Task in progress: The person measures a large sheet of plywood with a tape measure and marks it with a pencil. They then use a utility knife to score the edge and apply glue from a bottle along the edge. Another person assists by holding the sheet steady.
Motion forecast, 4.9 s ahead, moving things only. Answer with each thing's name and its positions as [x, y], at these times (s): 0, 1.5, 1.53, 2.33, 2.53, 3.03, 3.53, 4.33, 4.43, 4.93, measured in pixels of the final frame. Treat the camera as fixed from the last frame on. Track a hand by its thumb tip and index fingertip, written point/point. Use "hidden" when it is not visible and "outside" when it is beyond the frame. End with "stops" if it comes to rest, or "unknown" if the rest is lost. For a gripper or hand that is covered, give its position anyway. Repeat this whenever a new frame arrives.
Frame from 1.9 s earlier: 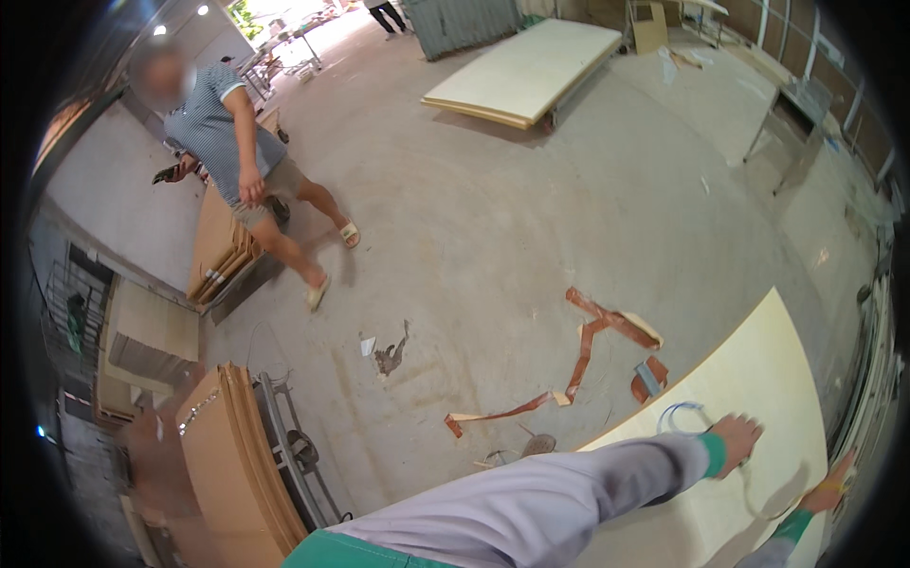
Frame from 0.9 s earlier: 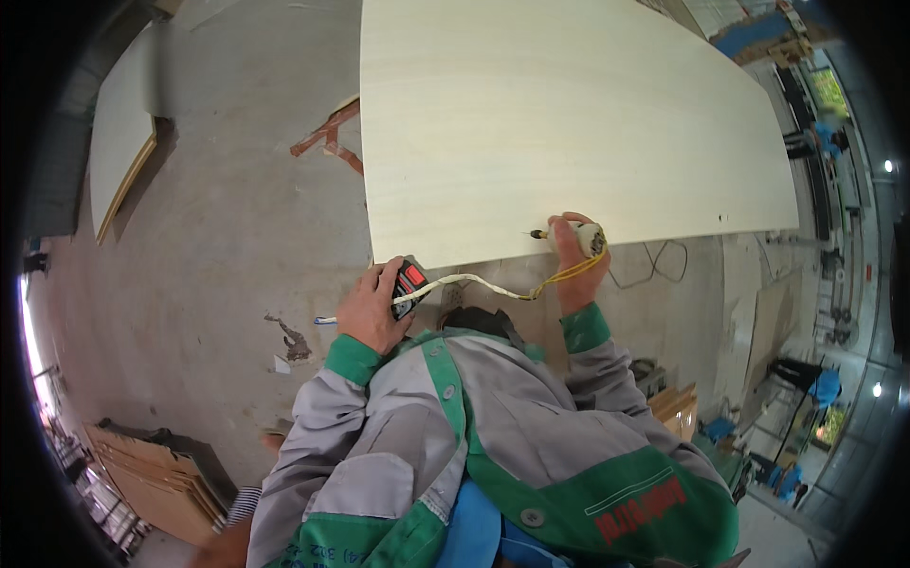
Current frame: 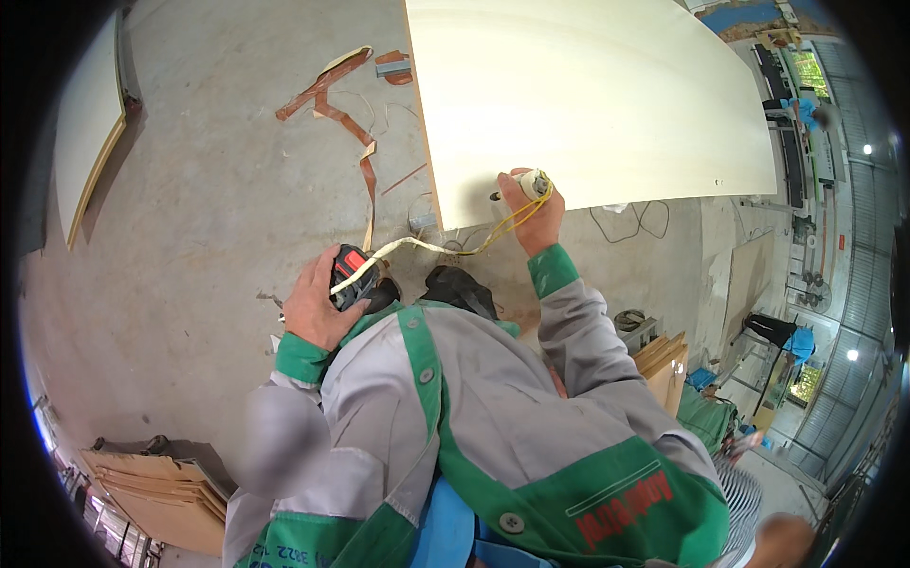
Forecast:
black and red battery pack: [353, 277] [347, 273] [348, 273] [364, 292] [363, 299] [366, 318] [364, 332] [372, 343] [372, 350] [396, 487]
cream wired rotary trimmer: [528, 186] [533, 102] [539, 99] [604, 127] [637, 131] [644, 121] [629, 99] [663, 74] [696, 70] [779, 113]
left hand: [358, 304]/[335, 246] [352, 305]/[332, 237] [352, 304]/[332, 236] [365, 330]/[351, 243] [366, 338]/[348, 250] [368, 357]/[345, 266] [371, 373]/[340, 282] [377, 388]/[338, 280] [377, 401]/[337, 291] [393, 512]/[327, 431]
right hand: [502, 177]/[508, 178] [510, 89]/[520, 100] [510, 90]/[520, 100] [576, 115]/[580, 127] [603, 116]/[602, 123] [617, 100]/[615, 112] [608, 85]/[607, 102] [635, 53]/[634, 75] [658, 50]/[651, 69] [759, 76]/[744, 89]

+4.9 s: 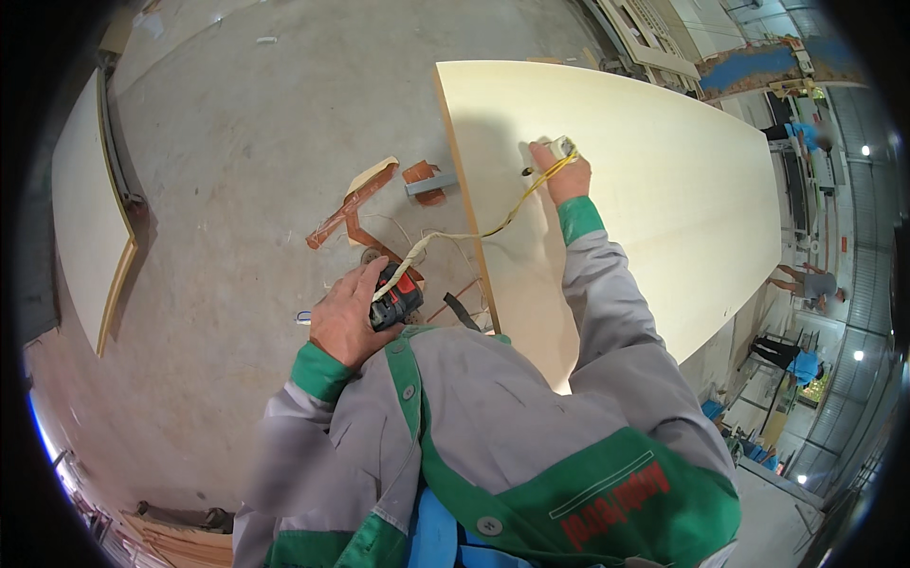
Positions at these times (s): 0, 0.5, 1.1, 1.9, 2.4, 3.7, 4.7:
black and red battery pack: [395, 295] [390, 298] [390, 310] outside [693, 523] outside outside
cream wired rotary trimmer: [559, 151] [570, 129] [620, 105] outside [720, 554] outside outside
left hand: [394, 328]/[382, 259] [391, 336]/[376, 258] [396, 351]/[374, 262] [448, 13]/outside [656, 547]/[728, 494] outside outside
right hand: [531, 143]/[541, 149] [542, 124]/[549, 127] [579, 97]/[585, 106] outside [737, 541]/[732, 537] outside outside

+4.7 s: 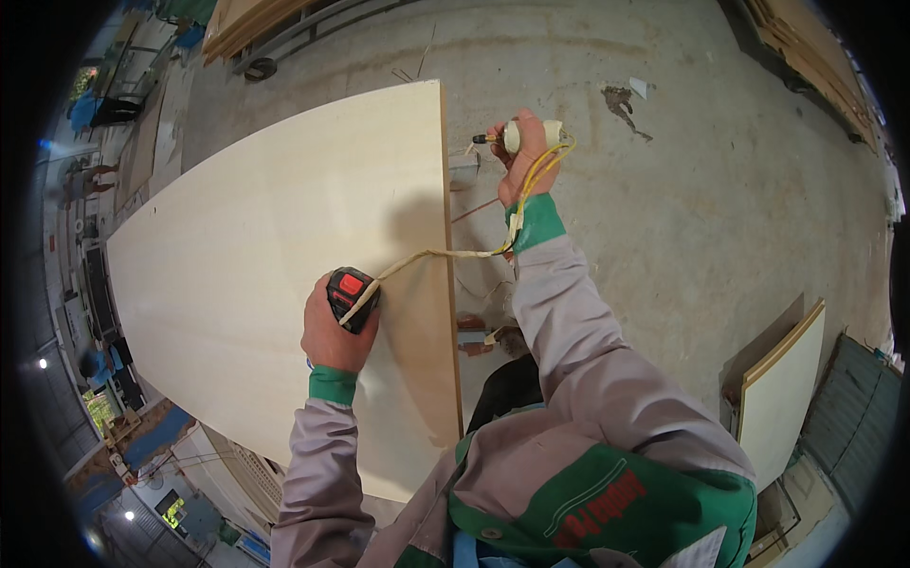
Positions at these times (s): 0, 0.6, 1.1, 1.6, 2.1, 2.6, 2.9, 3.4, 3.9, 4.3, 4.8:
black and red battery pack: [351, 297] [353, 298] [401, 430] [402, 431] [403, 428] [402, 421] [399, 447] [391, 469] stops
cream wired rotary trimmer: [528, 135] [506, 174] [524, 209] [503, 242] [525, 268] [508, 305] [532, 318] [504, 350] [528, 371] [534, 385] [504, 399]
left hand: [374, 310]/[334, 275] [372, 316]/[326, 277] [412, 435]/[384, 410] [413, 440]/[388, 416] [413, 436]/[396, 413] [411, 431]/[391, 408] [406, 455]/[392, 435] [397, 474]/[383, 459] [397, 474]/[378, 459] stops
right hand: [523, 111]/[516, 120] [509, 153]/[505, 157] [506, 189]/[500, 193] [506, 223]/[499, 224] [514, 255]/[507, 253] [503, 289]/[499, 283] [518, 304]/[510, 302] [500, 340]/[495, 333] [514, 364]/[513, 353] [524, 377]/[521, 369] [511, 392]/[506, 386]

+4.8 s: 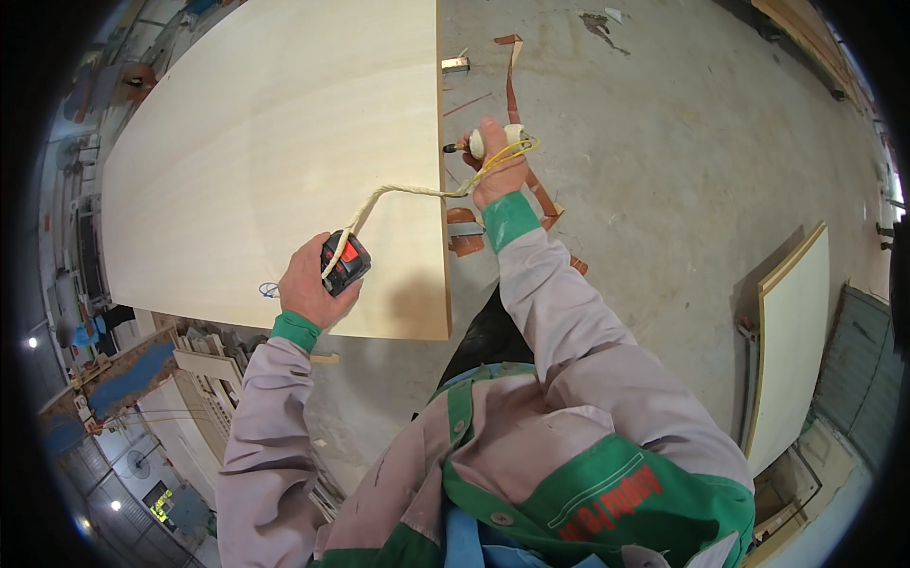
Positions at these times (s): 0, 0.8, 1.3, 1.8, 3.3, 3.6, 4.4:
black and red battery pack: [344, 261] [312, 220] [311, 219] [312, 220] [326, 224] [324, 247] [329, 255]
cream wired rotary trimmer: [493, 141] [519, 192] [506, 235] [518, 262] [536, 300] [596, 221] [388, 234]
left hand: [353, 281]/[326, 234] [337, 219]/[288, 219] [325, 209]/[286, 218] [325, 210]/[285, 218] [345, 229]/[304, 210] [365, 270]/[318, 244] [355, 273]/[312, 267]
right hand: [501, 118]/[495, 124] [508, 172]/[502, 177] [500, 215]/[491, 215] [506, 248]/[499, 244] [521, 287]/[516, 280] [553, 226]/[567, 201] [401, 228]/[383, 214]

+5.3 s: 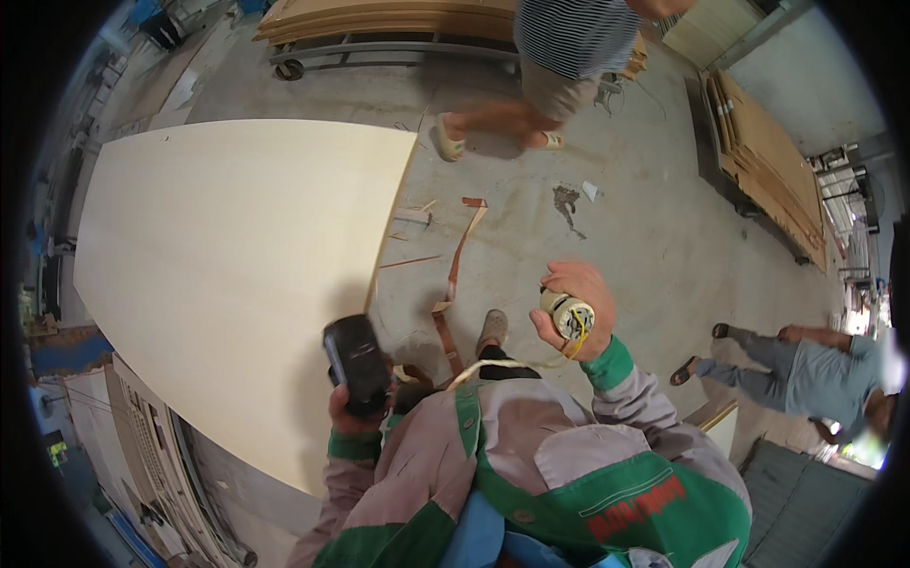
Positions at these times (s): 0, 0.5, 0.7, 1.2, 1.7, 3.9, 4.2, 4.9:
black and red battery pack: [357, 364] [456, 164] [446, 64] [333, 31] [268, 62] [113, 165] [118, 165] [130, 195]
cream wired rotary trimmer: [567, 312] [596, 86] [572, 14] outside outside [92, 177] [106, 190] [134, 200]
left hand: [339, 388]/[373, 358] [457, 202]/[470, 194] [459, 97]/[468, 102] [336, 47]/[348, 51] [268, 80]/[279, 78] [125, 162]/[131, 160] [133, 157]/[142, 149] [147, 182]/[155, 180]
right hand: [532, 313]/[548, 289] [572, 131]/[581, 102] [571, 50]/[577, 35] outside outside [96, 179]/[98, 181] [116, 188]/[117, 194] [147, 194]/[149, 200]

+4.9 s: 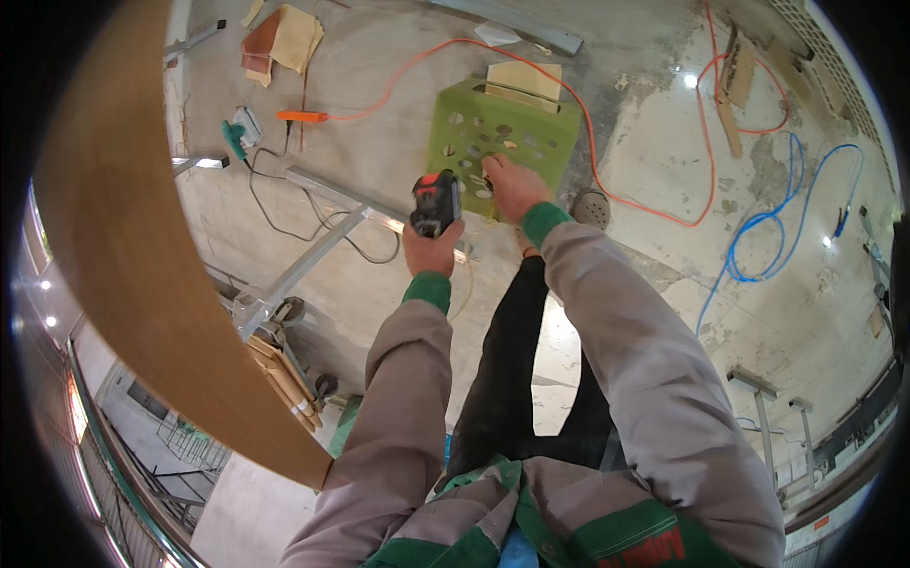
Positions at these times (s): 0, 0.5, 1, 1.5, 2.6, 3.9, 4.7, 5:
black and red battery pack: [435, 202] [461, 159] [462, 152] [462, 152] [462, 152] hidden hidden hidden
black battery connector cap: hidden [446, 194] [414, 181] [496, 117] [515, 117] hidden hidden hidden
thin metal knife blade: hidden hidden hidden hidden hidden hidden [149, 504] [116, 467]
left hand: [462, 223]/[429, 215] [471, 199]/[433, 188] [440, 170]/[407, 186] [522, 133]/[464, 102] [436, 209]/[422, 213] unknown
right hand: [493, 184]/[484, 160] [579, 244]/[582, 214] [607, 271]/[618, 248] [607, 277]/[619, 257] unknown

